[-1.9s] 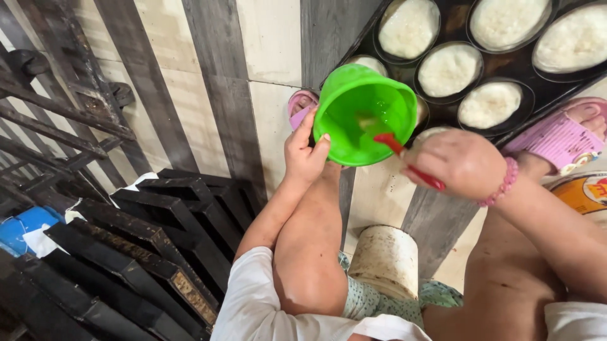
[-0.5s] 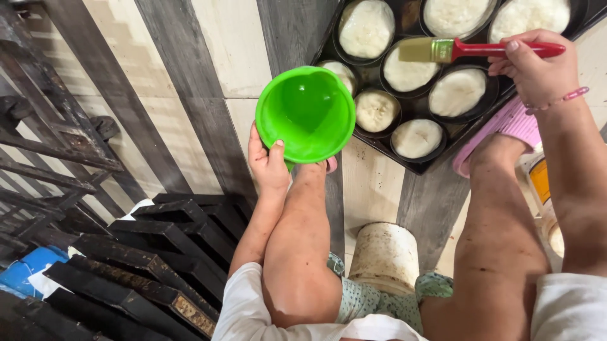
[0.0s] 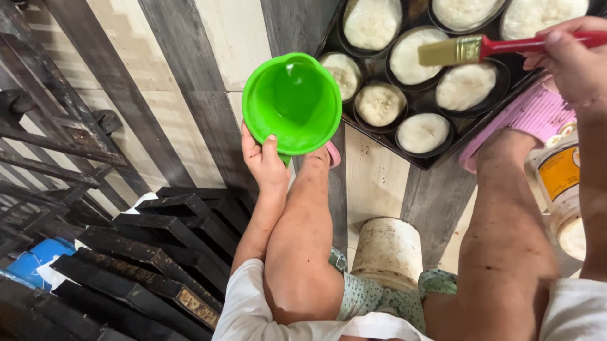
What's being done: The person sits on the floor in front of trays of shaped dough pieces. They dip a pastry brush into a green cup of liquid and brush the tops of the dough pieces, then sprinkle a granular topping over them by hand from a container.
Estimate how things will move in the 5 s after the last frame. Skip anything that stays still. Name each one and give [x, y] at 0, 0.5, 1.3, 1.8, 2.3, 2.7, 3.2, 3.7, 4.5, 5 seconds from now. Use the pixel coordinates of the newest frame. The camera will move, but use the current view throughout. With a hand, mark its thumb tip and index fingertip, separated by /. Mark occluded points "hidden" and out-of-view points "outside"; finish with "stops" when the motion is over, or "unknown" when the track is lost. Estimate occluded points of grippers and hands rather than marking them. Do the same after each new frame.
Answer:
green plastic cup: [292, 104] [290, 101] [295, 104] [298, 105] [304, 104] [315, 102] [342, 103] [334, 102] [312, 95] [312, 92]
red-handled pastry brush: [503, 46] [426, 101] [439, 93] [495, 41] [523, 23] [529, 11] [384, 127] [361, 151] outside outside
left hand: [273, 136]/[256, 111] [271, 135]/[252, 109] [273, 135]/[256, 110] [275, 136]/[259, 108] [278, 133]/[264, 105] [284, 129]/[269, 101] [303, 131]/[292, 101] [296, 131]/[283, 102] [284, 122]/[266, 93] [285, 120]/[267, 91]
right hand: [554, 38]/[548, 43] [458, 83]/[455, 85] [458, 83]/[456, 83] [558, 35]/[539, 47] [579, 27]/[563, 28] [588, 14]/[583, 10] [410, 159]/[410, 141] [407, 186]/[385, 180] outside outside

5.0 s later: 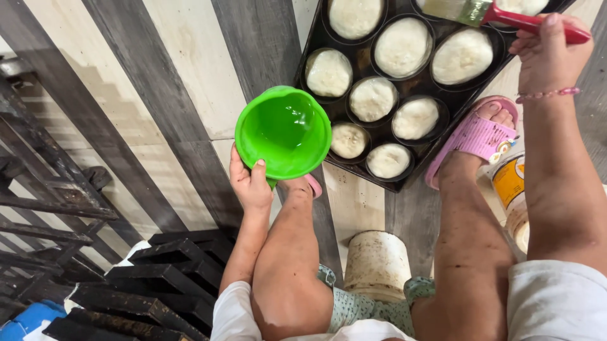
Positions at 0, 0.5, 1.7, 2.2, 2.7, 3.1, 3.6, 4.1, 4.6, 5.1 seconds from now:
green plastic cup: [283, 133] [285, 132] [285, 132] [286, 132] [284, 130] [287, 132] [284, 132] [281, 134] [282, 134] [307, 134]
red-handled pastry brush: [507, 17] [595, 4] [561, 17] [568, 25] [579, 37] [474, 93] [492, 102] [454, 127] [508, 96] [393, 172]
left hand: [261, 160]/[241, 137] [263, 161]/[243, 137] [262, 160]/[248, 135] [263, 160]/[249, 135] [263, 159]/[249, 135] [265, 160]/[251, 136] [262, 161]/[248, 137] [259, 165]/[242, 140] [259, 164]/[242, 140] [277, 163]/[262, 140]
right hand: [550, 19]/[542, 22] outside outside unknown

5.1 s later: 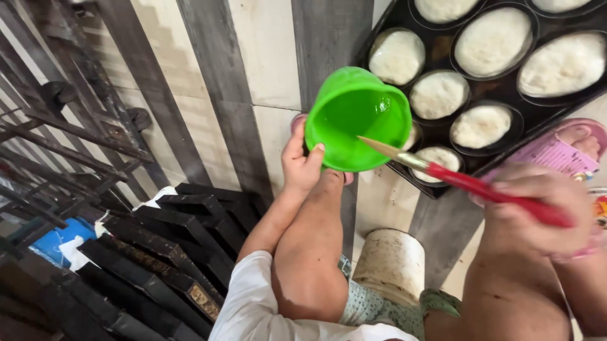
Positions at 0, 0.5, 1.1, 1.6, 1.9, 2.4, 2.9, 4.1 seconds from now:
green plastic cup: [358, 119] [370, 128] [364, 125] [361, 121] [363, 124] [364, 124] [363, 124] [352, 116]
red-handled pastry brush: [451, 177] [395, 166] [440, 179] [549, 147] [538, 132] [552, 112] [544, 109] [479, 145]
left hand: [320, 143]/[309, 116] [327, 154]/[319, 125] [322, 151]/[313, 122] [324, 146]/[313, 117] [325, 146]/[316, 116] [326, 147]/[318, 116] [326, 146]/[318, 115] [317, 143]/[306, 115]
right hand: [500, 210]/[501, 191] [411, 194]/[413, 184] [472, 208]/[472, 195] outside [588, 124]/[584, 129] [593, 102]/[594, 109] [584, 103]/[582, 103] [495, 148]/[494, 140]

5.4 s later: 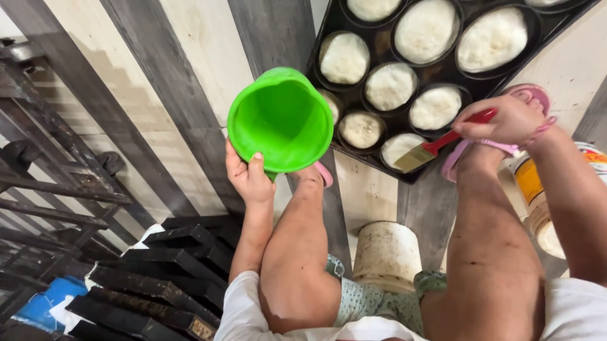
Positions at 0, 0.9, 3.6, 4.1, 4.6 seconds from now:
green plastic cup: [280, 120] [277, 119] [219, 19] stops
red-handled pastry brush: [442, 142] [413, 114] [193, 18] stops
round white plastic lid: [552, 240] hidden hidden [550, 163] [426, 200]
white tub with yellow label: [536, 189] [536, 189] hidden outside outside
left hand: [258, 152]/[241, 129] [256, 155]/[236, 130] [211, 72]/[190, 67] [271, 108]/[237, 93] [380, 220]/[386, 204]
right hand: [462, 131]/[461, 124] [427, 113]/[425, 109] unknown

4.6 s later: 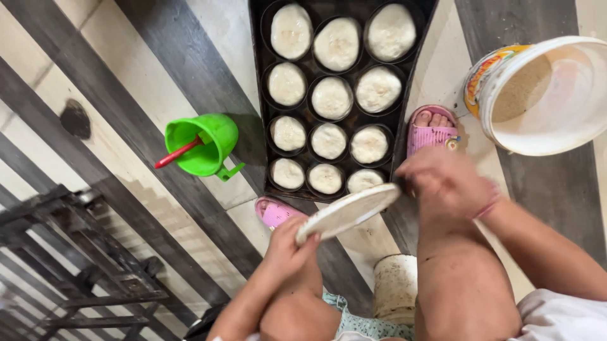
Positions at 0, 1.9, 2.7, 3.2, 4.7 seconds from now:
round white plastic lid: [348, 213] [348, 277] stops
left hand: [319, 240]/[319, 226] [331, 321]/[346, 287] [330, 322]/[346, 291] [326, 326]/[344, 293] [331, 320]/[346, 291]
right hand: [422, 180]/[419, 170] [537, 50]/[521, 54] [517, 87]/[507, 72] [498, 87]/[505, 81] [418, 98]/[407, 97]

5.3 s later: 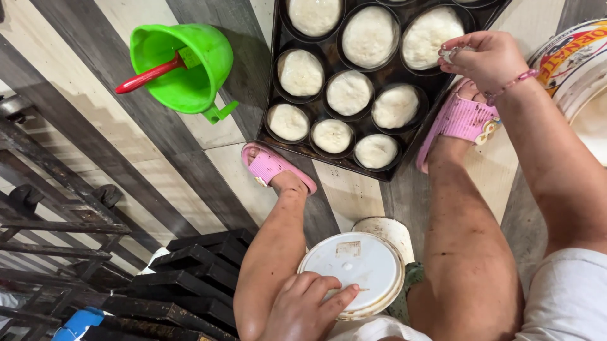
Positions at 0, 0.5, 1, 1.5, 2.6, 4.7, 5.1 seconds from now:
right hand: [452, 55]/[445, 50] [445, 54]/[443, 47] [444, 53]/[446, 47] [449, 56]/[446, 49] outside [477, 3]/outside [434, 12]/[449, 18]

